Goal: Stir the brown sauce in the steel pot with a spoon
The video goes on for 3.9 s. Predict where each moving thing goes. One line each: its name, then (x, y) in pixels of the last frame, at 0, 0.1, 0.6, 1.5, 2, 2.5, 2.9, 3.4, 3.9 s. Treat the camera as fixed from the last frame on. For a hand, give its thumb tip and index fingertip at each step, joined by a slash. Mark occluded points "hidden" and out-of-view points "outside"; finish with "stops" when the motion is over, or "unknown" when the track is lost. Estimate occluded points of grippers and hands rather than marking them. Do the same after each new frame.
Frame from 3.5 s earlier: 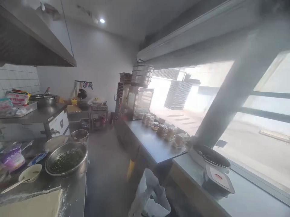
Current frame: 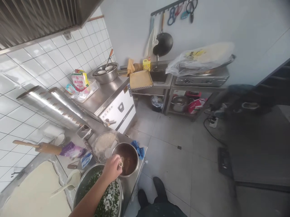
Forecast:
pale spoon: (121, 163) (120, 163) (121, 162) (128, 166) (126, 155) (125, 158) (129, 154) (126, 165) (120, 162)
left hand: (119, 165)/(121, 163) (117, 167)/(119, 165) (117, 166)/(116, 166) (121, 168)/(123, 169) (122, 164)/(125, 156) (120, 166)/(123, 161) (127, 163)/(128, 155) (121, 172)/(124, 167) (118, 169)/(121, 164)

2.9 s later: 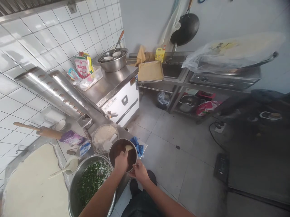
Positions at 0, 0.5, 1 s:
pale spoon: (128, 149) (124, 160) (118, 156)
left hand: (125, 158)/(127, 150) (118, 166)/(122, 161) (116, 163)/(119, 158)

